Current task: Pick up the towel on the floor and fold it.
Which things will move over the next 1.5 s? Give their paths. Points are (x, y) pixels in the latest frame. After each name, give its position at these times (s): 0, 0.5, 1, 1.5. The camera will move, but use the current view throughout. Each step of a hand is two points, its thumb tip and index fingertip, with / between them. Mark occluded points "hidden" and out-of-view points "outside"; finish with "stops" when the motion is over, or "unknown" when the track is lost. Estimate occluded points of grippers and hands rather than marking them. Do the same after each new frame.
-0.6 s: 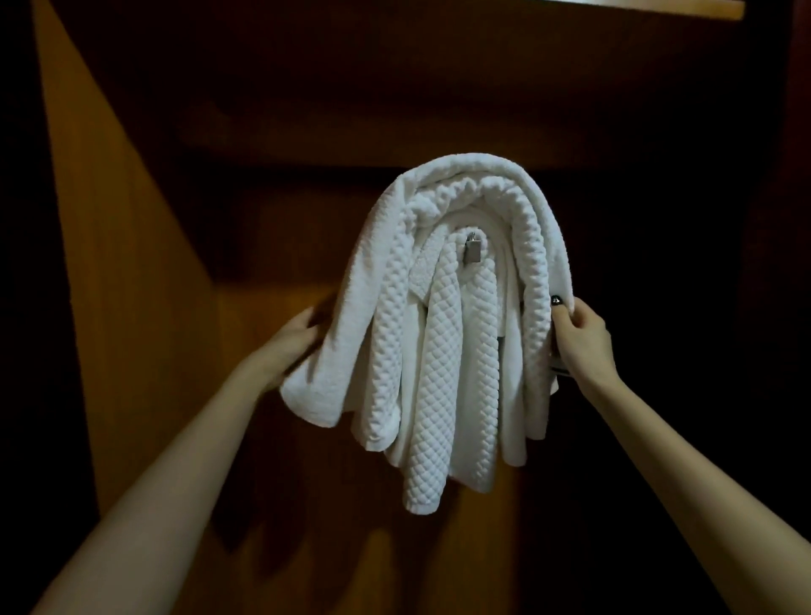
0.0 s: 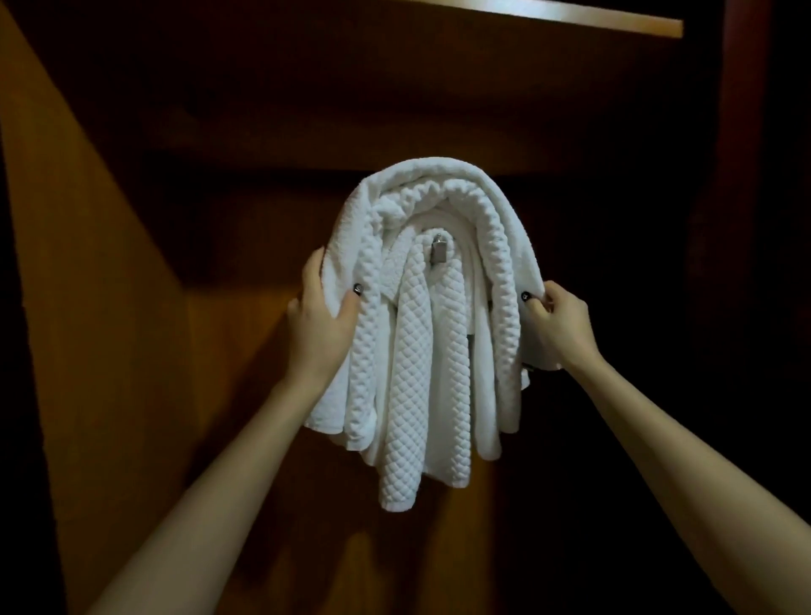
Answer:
left hand: (350, 284)/(326, 249) (331, 277)/(329, 257) (333, 316)/(328, 300) (392, 170)/(404, 160)
right hand: (533, 299)/(535, 314) (523, 329)/(526, 341) (535, 325)/(534, 308) (477, 181)/(464, 165)

